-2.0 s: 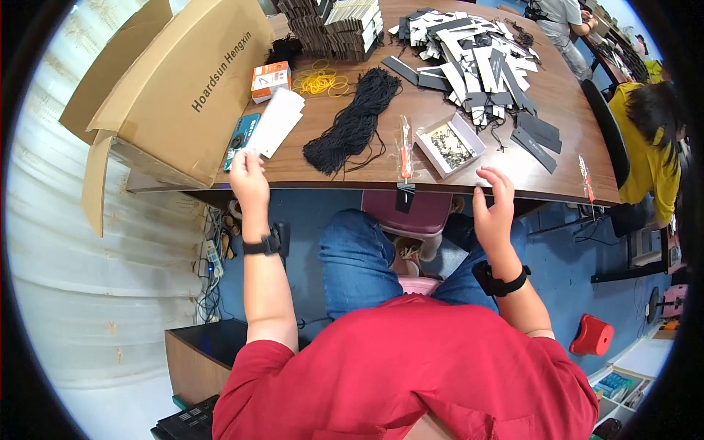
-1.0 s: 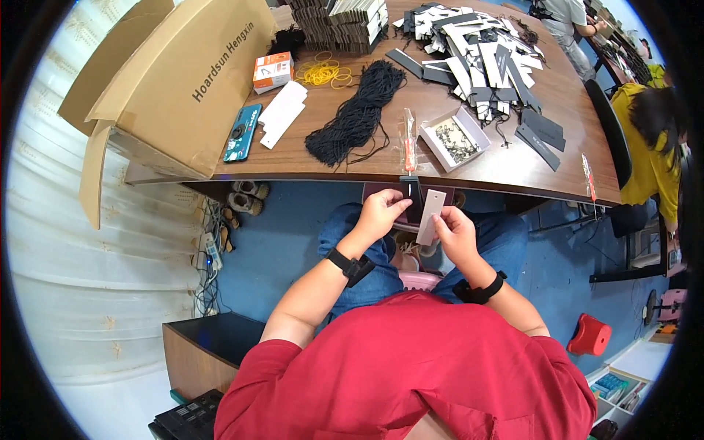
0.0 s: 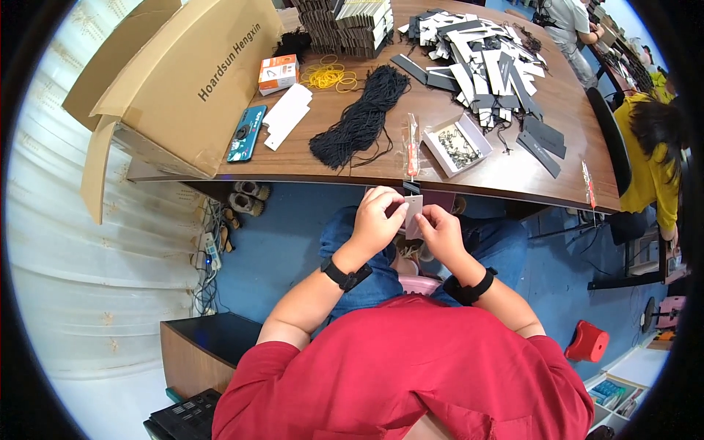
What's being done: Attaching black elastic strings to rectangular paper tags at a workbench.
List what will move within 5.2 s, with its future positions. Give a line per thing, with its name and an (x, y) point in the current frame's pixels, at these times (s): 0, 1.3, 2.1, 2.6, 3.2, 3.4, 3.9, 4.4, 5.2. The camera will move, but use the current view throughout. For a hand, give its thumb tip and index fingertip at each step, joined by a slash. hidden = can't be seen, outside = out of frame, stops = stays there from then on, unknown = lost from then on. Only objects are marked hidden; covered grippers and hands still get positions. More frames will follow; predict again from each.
white paper tag: (414, 216) (411, 196) stops
black elastic string: hidden hidden (396, 168) (400, 176) (415, 227) (419, 245) (421, 221) (415, 204) (416, 206)
small metal safety pin: hidden hidden hidden hidden hidden hidden hidden (440, 184) (420, 203)
left hand: (401, 205)/(401, 200) (359, 170)/(355, 171) (407, 217)/(409, 217) (412, 220)/(420, 215) (324, 240)/(330, 247) (410, 247)/(416, 245) (418, 222)/(421, 219) (407, 209)/(409, 205) (412, 212)/(415, 209)
right hand: (417, 218)/(420, 216) (406, 260)/(410, 252) (409, 226)/(408, 199) (429, 217)/(419, 226) (455, 178)/(453, 170) (460, 151)/(461, 146) (467, 147)/(466, 151) (446, 185)/(442, 172) (422, 206)/(420, 189)

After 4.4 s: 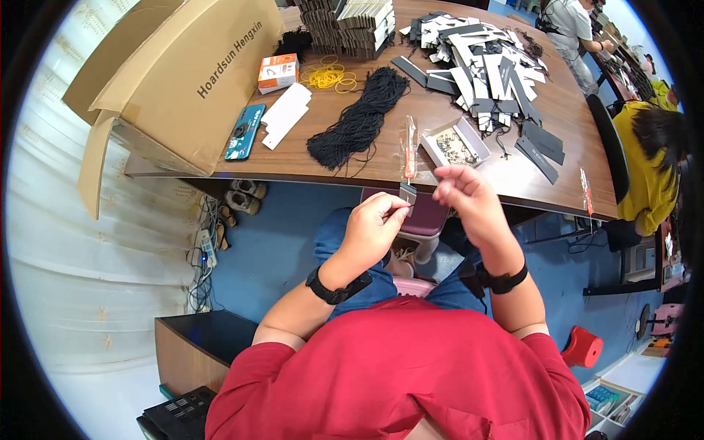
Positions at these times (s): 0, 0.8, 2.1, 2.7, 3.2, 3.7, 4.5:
black elastic string: (410, 207) (412, 209) (385, 229) hidden hidden (410, 210) (418, 201)
small metal safety pin: (437, 187) (415, 206) hidden hidden hidden hidden (422, 201)
left hand: (402, 212)/(405, 208) (408, 215)/(411, 212) (378, 192)/(383, 191) (332, 173)/(339, 173) (349, 177)/(351, 179) (406, 205)/(407, 207) (411, 207)/(410, 208)
right hand: (442, 188)/(438, 175) (418, 209)/(416, 192) (390, 260)/(385, 259) (402, 247)/(397, 254) (449, 230)/(444, 224) (416, 216)/(422, 211) (428, 207)/(431, 198)

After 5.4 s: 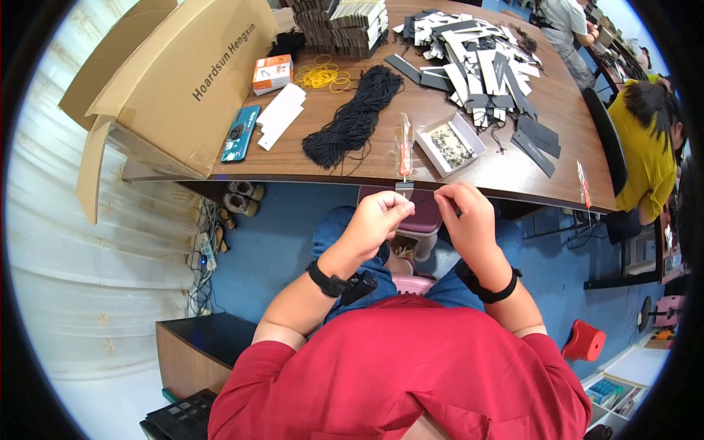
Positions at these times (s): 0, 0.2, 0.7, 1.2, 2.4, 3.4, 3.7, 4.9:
black elastic string: (421, 198) (392, 234) (411, 215) (414, 223) (408, 222) (414, 235) (400, 242) (434, 208)
left hand: (408, 205)/(411, 209) (407, 196)/(414, 201) (413, 220)/(415, 217) (411, 219)/(411, 219) (413, 223)/(414, 219) (413, 215)/(417, 216) (414, 211)/(423, 212) (424, 209)/(425, 198)
right hand: (438, 201)/(440, 198) (427, 216)/(430, 214) (424, 217)/(426, 212) (422, 224)/(426, 218) (425, 213)/(425, 223) (422, 220)/(426, 215) (428, 215)/(431, 210) (443, 216)/(448, 213)

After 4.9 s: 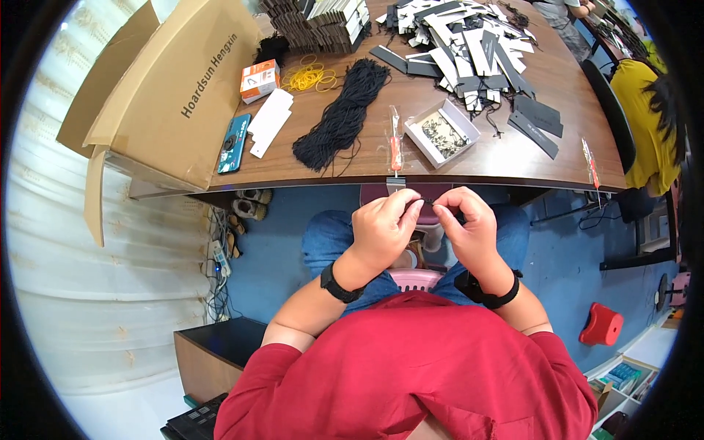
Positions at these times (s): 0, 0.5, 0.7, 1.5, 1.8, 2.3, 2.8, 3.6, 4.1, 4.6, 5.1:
black elastic string: (427, 202) (428, 199) (427, 200) (429, 208) (428, 207) (429, 208) (423, 209) (427, 204) (424, 219) (426, 233) (431, 230)
left hand: (416, 204)/(416, 193) (417, 201)/(422, 199) (417, 201)/(420, 197) (422, 210)/(425, 206) (420, 210)/(423, 205) (417, 210)/(423, 202) (411, 206)/(417, 197) (415, 208)/(418, 200) (417, 218)/(418, 217) (423, 224)/(422, 228) (426, 230)/(426, 229)
right hand: (437, 210)/(441, 206) (443, 205)/(447, 203) (447, 202)/(443, 197) (440, 211)/(437, 204) (441, 213)/(436, 207) (438, 212)/(434, 208) (433, 216)/(427, 208) (440, 211)/(440, 203) (434, 224)/(432, 211) (433, 239)/(438, 228) (429, 234)/(448, 226)

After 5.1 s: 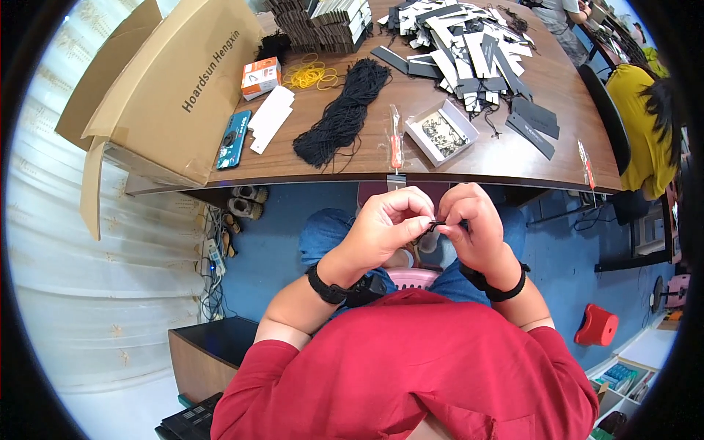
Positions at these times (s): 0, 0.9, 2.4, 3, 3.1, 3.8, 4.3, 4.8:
black elastic string: (432, 225) (428, 220) (423, 198) (423, 199) (423, 199) (420, 216) (412, 219) (402, 215)
left hand: (428, 225)/(428, 224) (419, 217)/(421, 215) (415, 204)/(416, 196) (415, 205)/(418, 193) (414, 205)/(417, 194) (408, 216)/(405, 218) (382, 211)/(383, 211) (389, 203)/(399, 209)
right hand: (431, 230)/(449, 221) (435, 222)/(440, 211) (425, 205)/(424, 197) (433, 208)/(430, 203) (433, 209)/(429, 204) (434, 213)/(437, 207) (447, 217)/(447, 212) (411, 217)/(411, 208)

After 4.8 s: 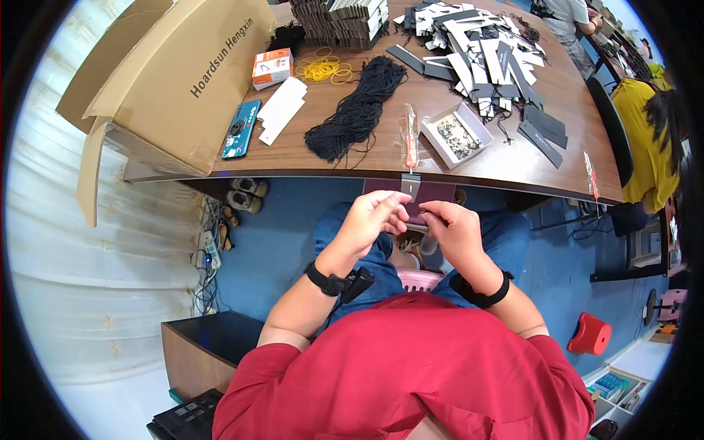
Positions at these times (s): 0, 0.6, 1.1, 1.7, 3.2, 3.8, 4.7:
white paper tag: (409, 189) (409, 189) (409, 189) (407, 189) (402, 204) (405, 208) hidden
black paper tag: hidden hidden hidden (409, 180) (408, 198) hidden hidden
black elastic string: (414, 214) (409, 215) (412, 199) (405, 200) (404, 211) (406, 209) (398, 208)
left hand: (402, 202)/(410, 208) (404, 212)/(403, 209) (407, 202)/(407, 202) (409, 203)/(410, 200) (408, 210)/(413, 211) (383, 210)/(387, 201) (378, 193)/(398, 188)
right hand: (422, 217)/(423, 208) (413, 221)/(412, 218) (418, 205)/(412, 213) (424, 197)/(419, 181) (414, 209)/(415, 204) (431, 185)/(427, 190) (408, 220)/(402, 208)

